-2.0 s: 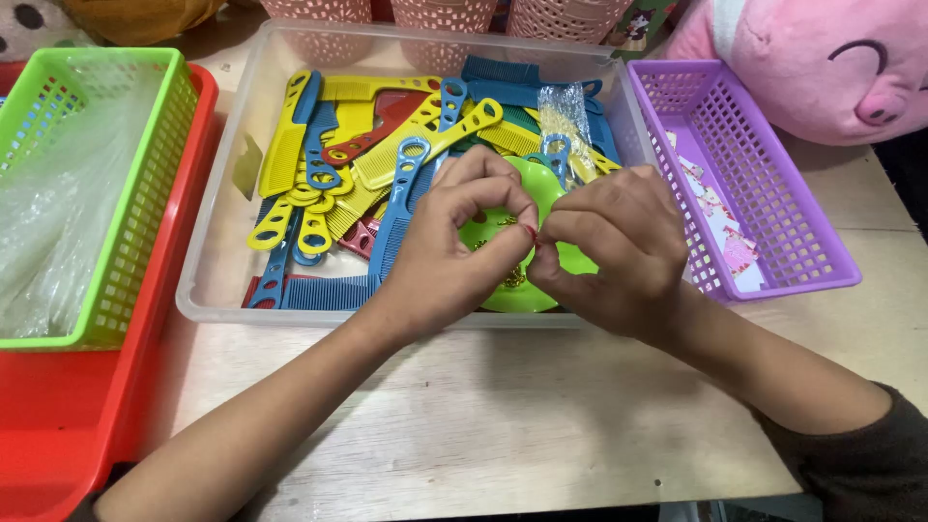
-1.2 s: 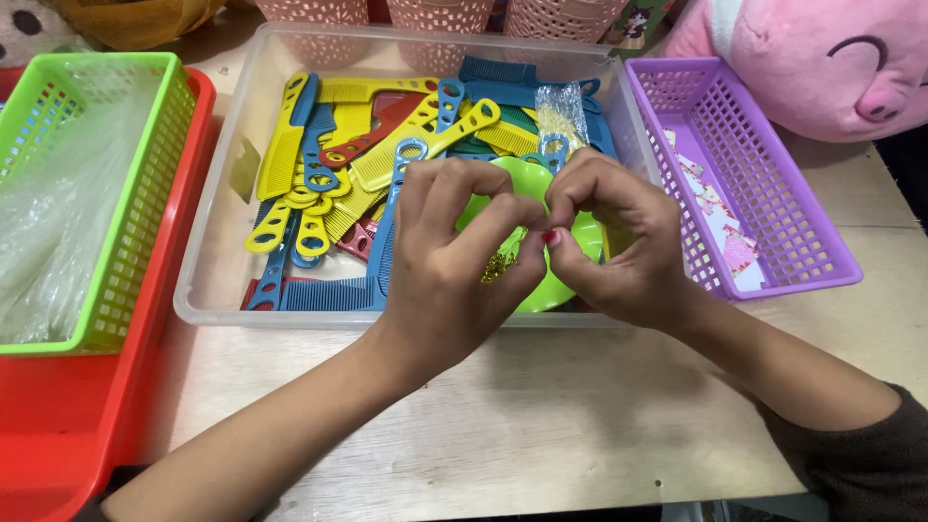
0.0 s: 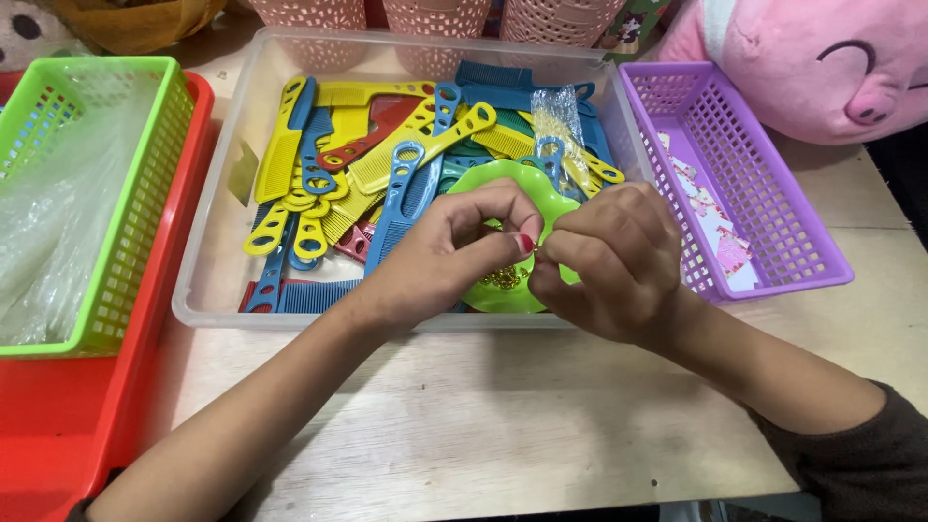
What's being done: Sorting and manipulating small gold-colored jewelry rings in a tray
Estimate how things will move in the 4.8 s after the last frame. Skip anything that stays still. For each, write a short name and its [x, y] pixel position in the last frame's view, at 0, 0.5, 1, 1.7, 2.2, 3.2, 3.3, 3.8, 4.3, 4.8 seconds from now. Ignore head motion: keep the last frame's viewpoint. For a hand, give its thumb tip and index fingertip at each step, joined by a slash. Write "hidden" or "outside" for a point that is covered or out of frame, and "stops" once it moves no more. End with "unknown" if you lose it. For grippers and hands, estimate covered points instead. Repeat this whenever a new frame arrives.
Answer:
small gold ring piece: [536, 249] [552, 230] [544, 238] [535, 214] [531, 218] [523, 226] [523, 215] [535, 219] [529, 219] [530, 185]
left hand: [525, 243]/[528, 251] [535, 222]/[541, 216] [519, 215]/[535, 219] [529, 212]/[530, 210] [530, 229]/[524, 234] [515, 213]/[527, 223] [511, 204]/[522, 209] [525, 212]/[523, 226] [515, 209]/[514, 227] [517, 200]/[523, 187]
right hand: [542, 245]/[551, 249] [557, 227]/[561, 225] [548, 234]/[550, 230] [536, 219]/[551, 219] [526, 231]/[550, 234] [517, 215]/[528, 220] [523, 220]/[535, 210] [534, 220]/[552, 222] [540, 206]/[552, 223] [543, 179]/[551, 193]

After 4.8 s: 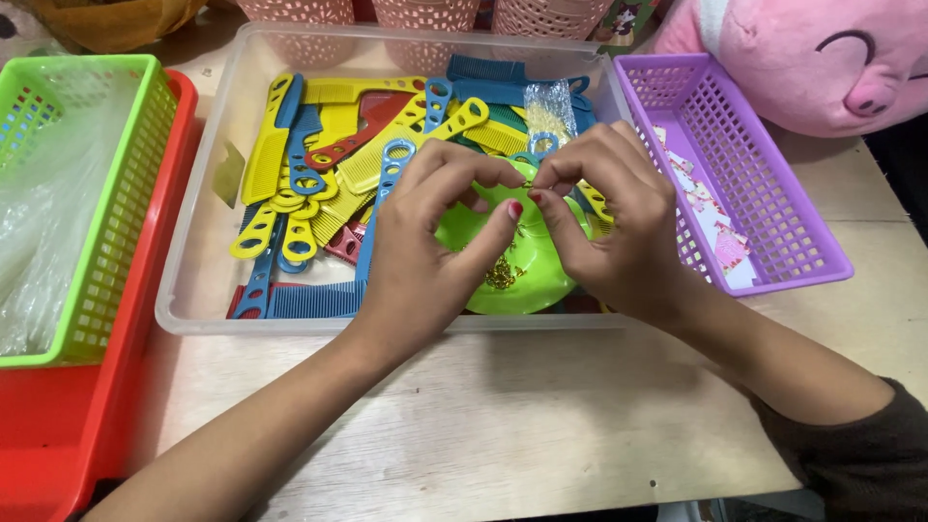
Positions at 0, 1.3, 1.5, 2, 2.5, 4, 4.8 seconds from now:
small gold ring piece: [526, 186] [540, 219] [540, 219] [534, 215] [531, 207] hidden hidden
left hand: [513, 201]/[519, 188] [535, 224]/[535, 215] [532, 218]/[524, 219] [519, 214]/[509, 224] [514, 211]/[517, 208] [459, 198]/[455, 147] [462, 200]/[461, 153]
right hand: [539, 179]/[548, 194] [554, 212]/[557, 220] [547, 208]/[557, 223] [544, 211]/[552, 215] [540, 206]/[547, 212] [541, 233]/[515, 246] [516, 232]/[503, 236]

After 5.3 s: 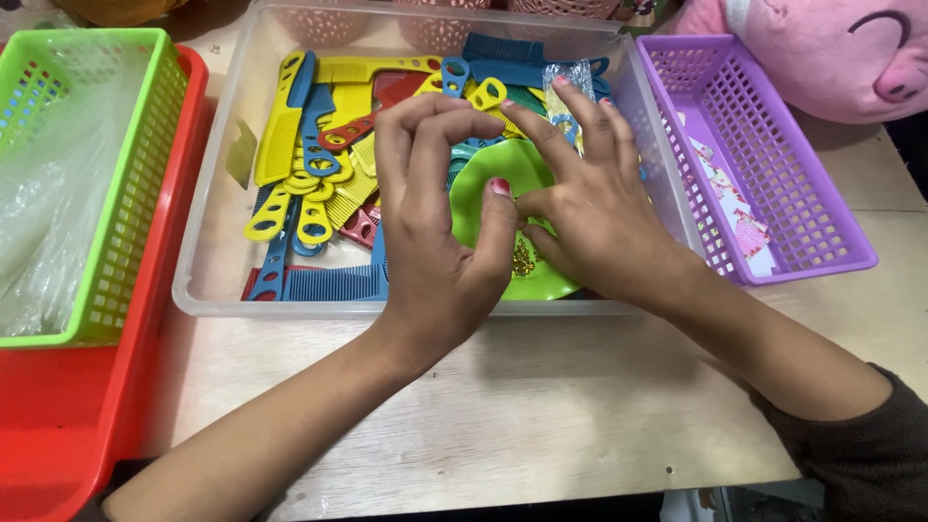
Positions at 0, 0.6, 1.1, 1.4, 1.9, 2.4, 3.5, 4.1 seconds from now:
small gold ring piece: hidden [524, 200] [546, 185] [546, 181] [548, 184] [550, 196] [555, 217] hidden
left hand: [491, 188]/[493, 134] [498, 184]/[511, 161] [537, 181]/[544, 174] [545, 183]/[548, 176] [542, 183]/[538, 186] [542, 195]/[541, 191] [550, 215]/[550, 216] [563, 209]/[555, 207]
right hand: [516, 229]/[513, 222] [528, 189]/[531, 189] [550, 180]/[556, 180] [550, 177]/[558, 174] [552, 188]/[555, 174] [551, 189]/[557, 189] [565, 203]/[568, 204] [568, 203]/[574, 221]

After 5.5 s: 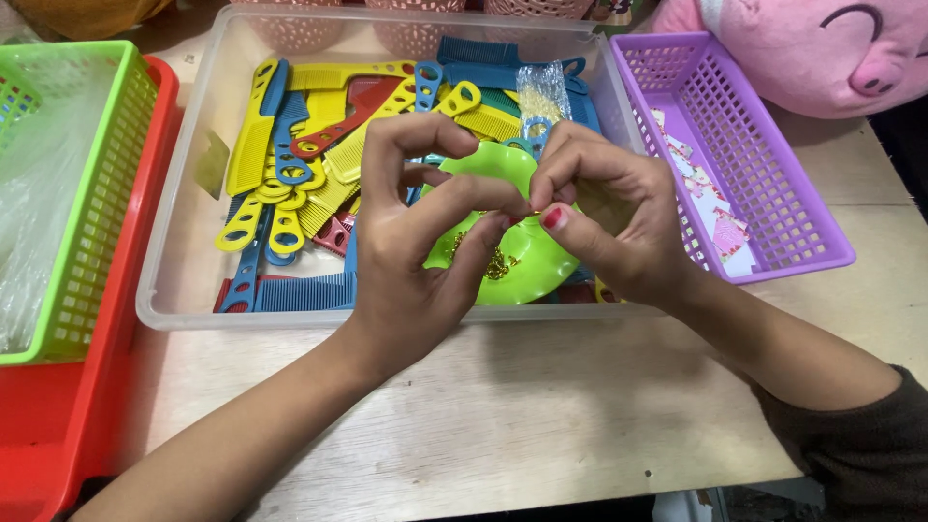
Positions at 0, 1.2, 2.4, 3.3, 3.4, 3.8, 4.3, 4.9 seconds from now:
left hand: [500, 206]/[518, 210] [514, 212]/[516, 212] [522, 220]/[519, 216] [518, 212]/[520, 216] [516, 208]/[514, 212] [513, 210]/[520, 218] [523, 208]/[512, 208] [502, 204]/[508, 164]
right hand: [540, 208]/[535, 212] [537, 213]/[538, 207] [543, 208]/[547, 220] [557, 204]/[547, 222] [544, 212]/[545, 222] [540, 217]/[549, 222] [536, 200]/[550, 202] [551, 195]/[559, 209]

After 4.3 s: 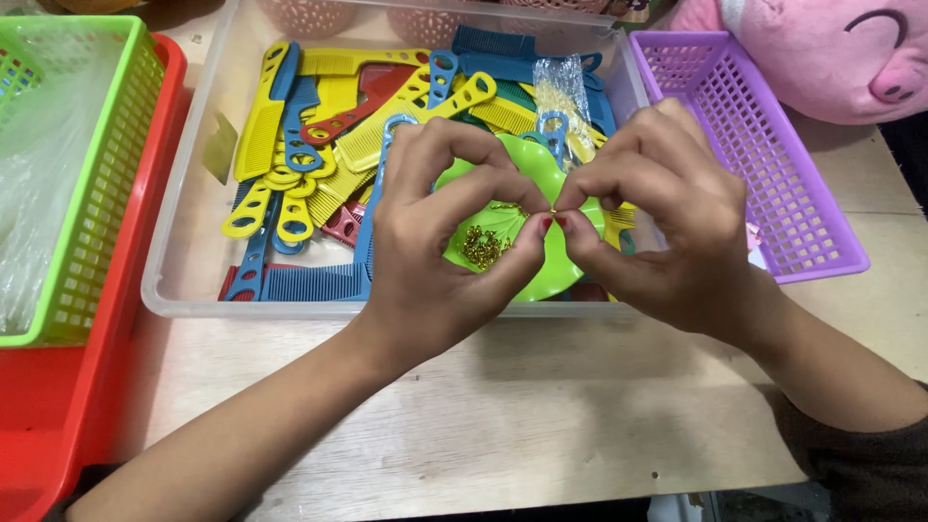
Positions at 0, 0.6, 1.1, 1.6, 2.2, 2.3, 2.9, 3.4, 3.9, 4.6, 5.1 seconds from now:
left hand: [547, 205]/[536, 204] [528, 200]/[535, 159] [560, 218]/[554, 216] [531, 203]/[531, 190] [539, 196]/[539, 197] [537, 197]/[532, 201] [540, 209]/[542, 214] [532, 200]/[536, 214] [458, 160]/[458, 141] [449, 166]/[459, 143] [433, 166]/[455, 141]
right hand: [558, 197]/[573, 200] [572, 192]/[581, 207] [579, 212]/[586, 217] [553, 195]/[565, 205] [557, 191]/[565, 193] [557, 194]/[559, 194] [578, 208]/[583, 208] [566, 194]/[572, 195] [535, 198]/[540, 191] [531, 200]/[541, 193] [528, 231]/[515, 219]

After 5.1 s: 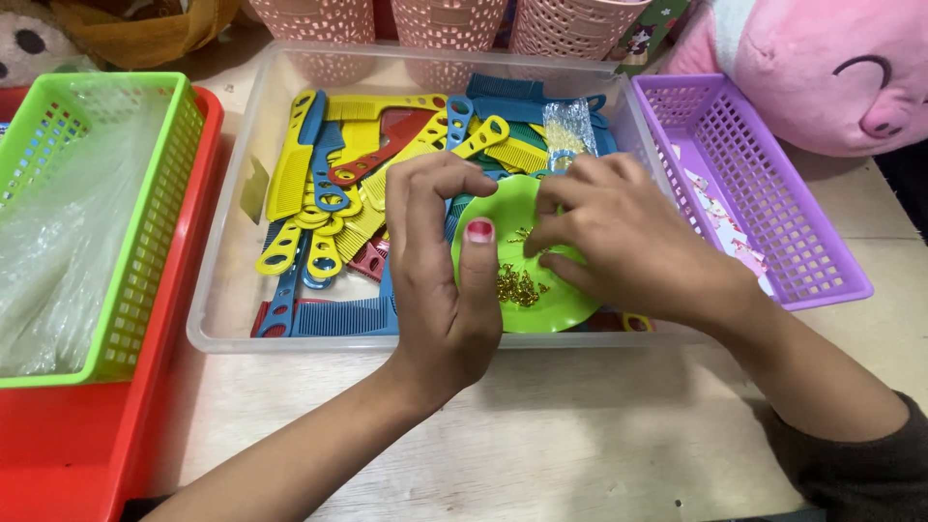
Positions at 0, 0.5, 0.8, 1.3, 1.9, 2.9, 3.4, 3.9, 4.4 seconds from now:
small gold ring piece: hidden hidden hidden [569, 228] [575, 254] [572, 255] [571, 251] [574, 257] [582, 253]
left hand: [474, 222]/[489, 196] [474, 223]/[489, 199] [481, 223]/[490, 202] [559, 251]/[560, 238] [575, 255]/[566, 257] [568, 256]/[562, 255] [567, 244]/[565, 249] [567, 255]/[563, 252] [567, 250]/[566, 242]
right hand: [545, 266]/[533, 254] [507, 256]/[518, 265] [509, 262]/[511, 259] [573, 229]/[569, 226] [574, 254]/[574, 254] [575, 245]/[584, 244] [574, 256]/[589, 242] [579, 246]/[591, 256] [590, 232]/[605, 245]

